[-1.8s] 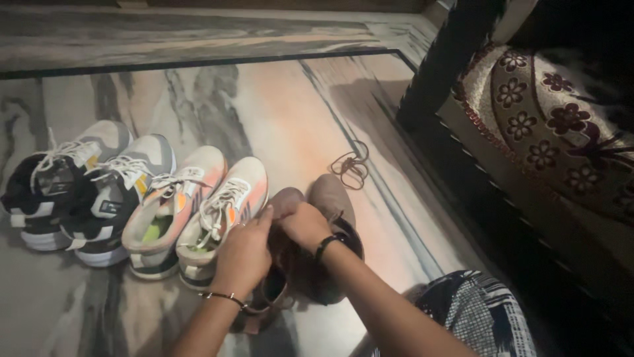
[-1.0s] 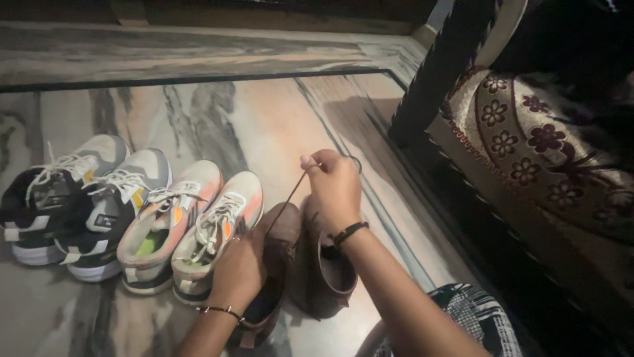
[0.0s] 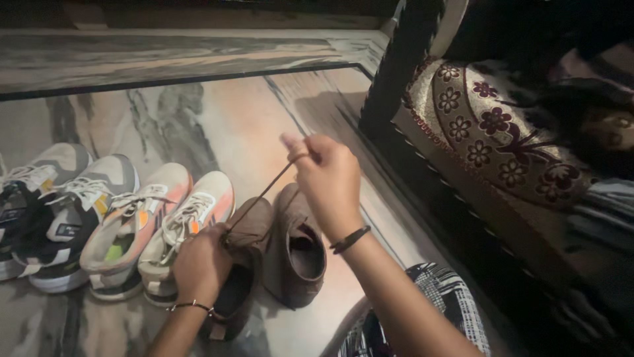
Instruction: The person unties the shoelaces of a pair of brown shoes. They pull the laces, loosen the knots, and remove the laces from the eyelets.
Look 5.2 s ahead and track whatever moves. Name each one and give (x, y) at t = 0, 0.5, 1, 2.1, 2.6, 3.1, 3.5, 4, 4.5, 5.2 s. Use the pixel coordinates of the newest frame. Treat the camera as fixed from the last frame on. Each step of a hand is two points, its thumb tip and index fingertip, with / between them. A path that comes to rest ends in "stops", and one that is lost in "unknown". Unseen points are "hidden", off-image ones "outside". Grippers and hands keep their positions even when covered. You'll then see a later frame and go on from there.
brown shoelace: (271, 184) (295, 179) (293, 249) (242, 243) (251, 234) (247, 210) (245, 191) (283, 157) (245, 232) (237, 241)
brown leather shoe: (241, 268) (240, 265) (229, 276) (240, 276) (239, 272) (238, 270) (239, 270) (242, 269) (237, 272) (235, 272)
left hand: (217, 247)/(228, 228) (224, 248)/(224, 230) (220, 232)/(222, 232) (223, 258)/(227, 247) (219, 259)/(225, 256) (221, 257)/(226, 256) (220, 261)/(226, 257) (221, 263)/(223, 262) (219, 259)/(224, 245) (219, 257)/(229, 236)
right hand: (288, 140)/(295, 165) (293, 137)/(309, 141) (302, 245)/(295, 244) (252, 240)/(257, 241) (255, 218)/(251, 225) (257, 199)/(262, 209) (259, 180)/(255, 186) (245, 180)/(243, 183) (255, 225)/(257, 224) (241, 244)/(243, 240)

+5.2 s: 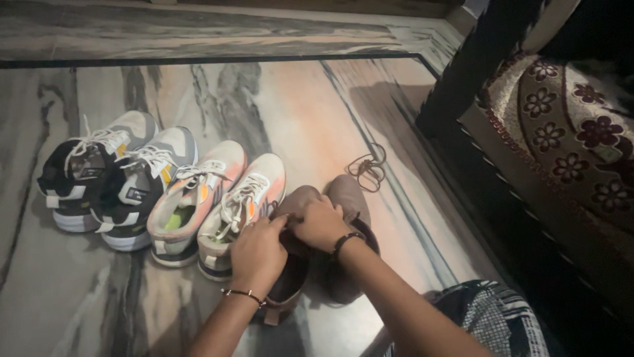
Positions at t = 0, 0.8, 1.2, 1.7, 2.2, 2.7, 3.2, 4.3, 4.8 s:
brown shoelace: (289, 224) (353, 191) (409, 169) (502, 133) (525, 123) (371, 135) (351, 166) (367, 174) (415, 149)
brown leather shoe: (289, 256) (303, 255) (300, 255) (295, 252) (305, 272) (471, 338) stops
left hand: (274, 239)/(284, 219) (269, 232)/(286, 214) (270, 234)/(277, 216) (259, 231)/(260, 227) (298, 225)/(294, 200) (373, 143)/(368, 161) (363, 183)/(368, 180) (340, 232)/(336, 225) (397, 111)/(384, 114)
right hand: (294, 228)/(294, 224) (361, 174)/(382, 191) (432, 130)/(466, 155) (514, 101)/(555, 128) (546, 69)/(575, 105) (411, 136)/(383, 135) (319, 213)/(315, 203) (353, 187)/(346, 193) (401, 171)/(384, 158)

